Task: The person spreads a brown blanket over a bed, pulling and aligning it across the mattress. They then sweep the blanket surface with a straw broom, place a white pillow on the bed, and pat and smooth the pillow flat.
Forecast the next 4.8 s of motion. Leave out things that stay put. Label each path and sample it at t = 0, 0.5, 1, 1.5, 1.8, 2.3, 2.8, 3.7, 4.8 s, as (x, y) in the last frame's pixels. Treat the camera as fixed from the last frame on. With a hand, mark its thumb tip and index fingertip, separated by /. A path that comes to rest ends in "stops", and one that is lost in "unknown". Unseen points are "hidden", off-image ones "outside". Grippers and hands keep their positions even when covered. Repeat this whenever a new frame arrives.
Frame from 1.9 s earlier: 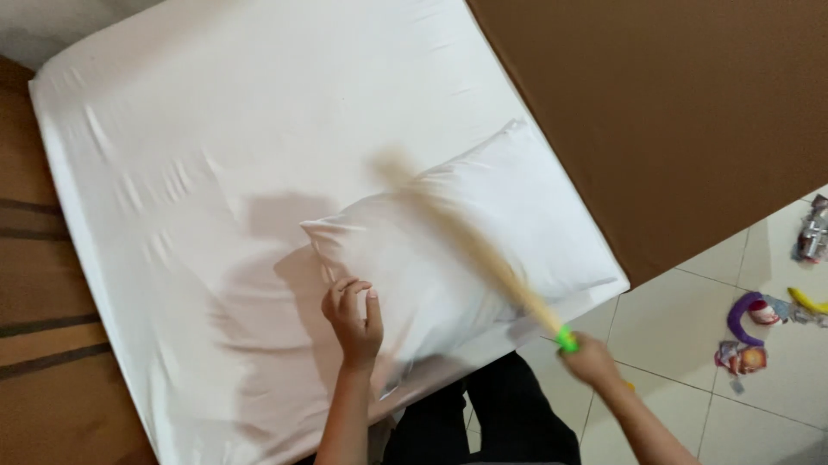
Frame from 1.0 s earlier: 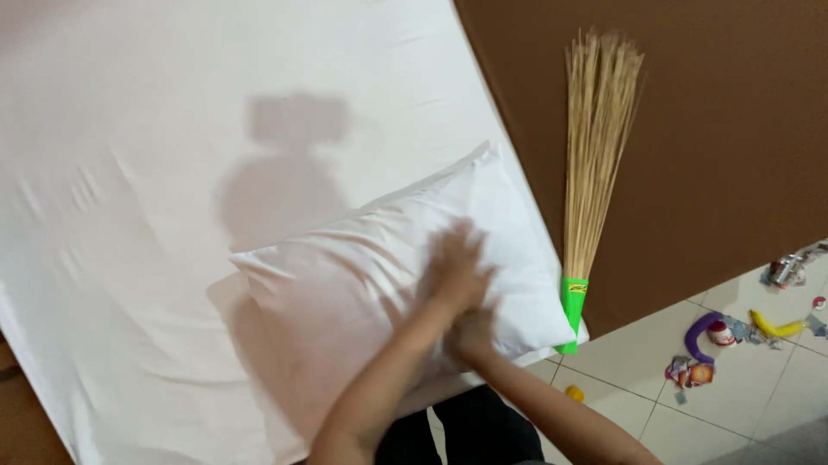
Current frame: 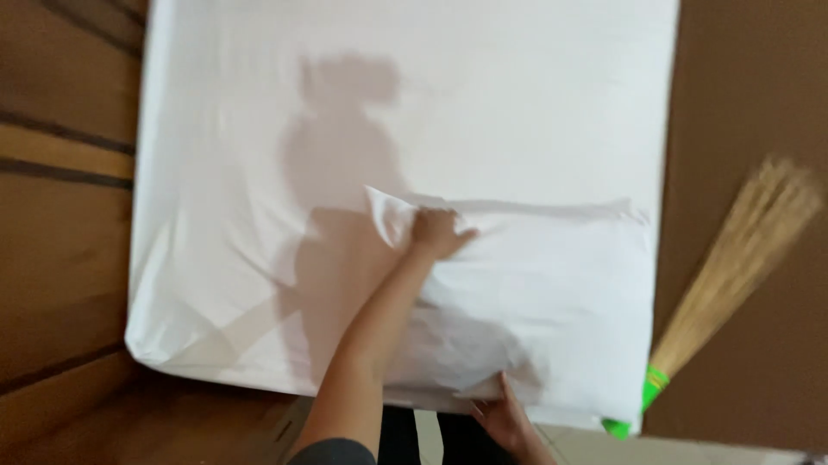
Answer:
straw broom with green handle: (709, 297) (709, 297) (709, 297) (709, 297) (709, 297) (709, 297) (705, 251) (520, 215) (697, 271)
white pillow: (517, 310) (406, 274) (246, 124) (226, 67) (209, 99) (225, 109) (217, 74) stops
left hand: (477, 233)/(457, 219) (331, 247)/(320, 240) (83, 90)/(93, 103) (273, 192)/(219, 193) (275, 219)/(266, 218) (276, 251)/(267, 246) (499, 305)/(500, 302) (480, 298)/(480, 297) (498, 312)/(496, 310)
right hand: (503, 374)/(479, 379) (490, 313)/(479, 317) (334, 103)/(358, 93) (321, 217)/(335, 217) (316, 225)/(322, 242) (565, 310)/(572, 310) (609, 336)/(644, 334) (594, 316)/(602, 296) (592, 342)/(601, 345)

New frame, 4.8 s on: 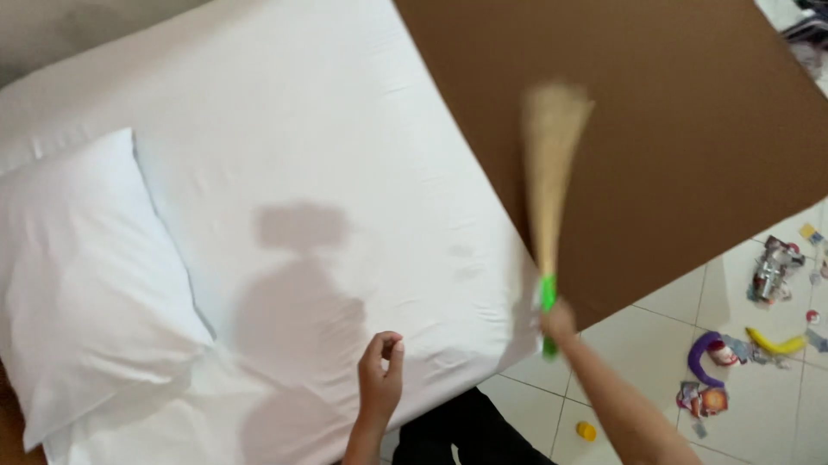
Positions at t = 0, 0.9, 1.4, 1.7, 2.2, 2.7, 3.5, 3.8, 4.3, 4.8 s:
straw broom with green handle: (549, 220) (455, 274) (465, 230) (565, 134) outside (651, 60) (655, 21) (773, 22) (711, 1) outside
left hand: (400, 341)/(401, 340) (440, 307)/(439, 306) (498, 260)/(494, 260) (566, 233)/(563, 225) (539, 171)/(523, 151) (548, 167)/(530, 142) (547, 179)/(529, 154) (546, 181)/(528, 156) (547, 184)/(528, 158) (554, 182)/(534, 160)
right hand: (535, 314)/(545, 313) (503, 380)/(503, 370) (545, 312)/(548, 302) (589, 235)/(605, 240) (776, 250)/(764, 269) (677, 156)/(689, 161) (679, 107)/(693, 112) (737, 86)/(724, 104) (696, 54)/(697, 77) outside/(659, 4)

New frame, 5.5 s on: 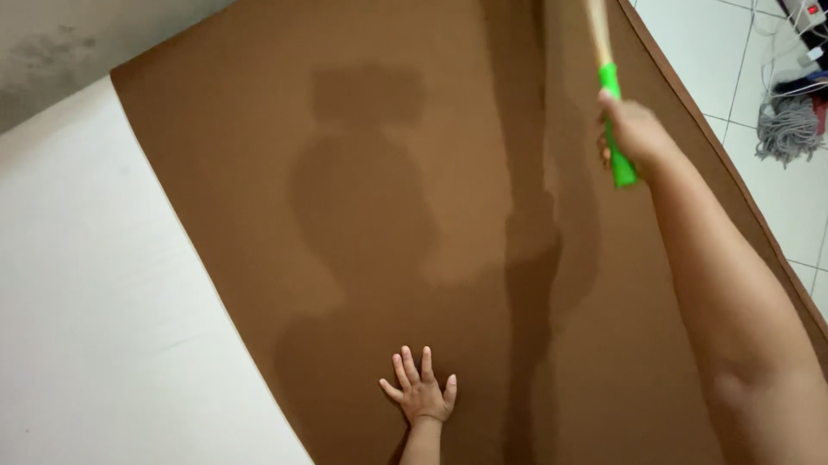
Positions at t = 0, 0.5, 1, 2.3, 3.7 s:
straw broom with green handle: (599, 32) (576, 68) (545, 147) (640, 344) (528, 355)
left hand: (451, 376)/(425, 347) (452, 375)/(426, 347) (452, 376)/(428, 348) (429, 366)/(407, 333) outside
right hand: (606, 96)/(604, 126) (591, 125)/(581, 155) (571, 241)/(573, 244) (582, 435)/(588, 440) outside

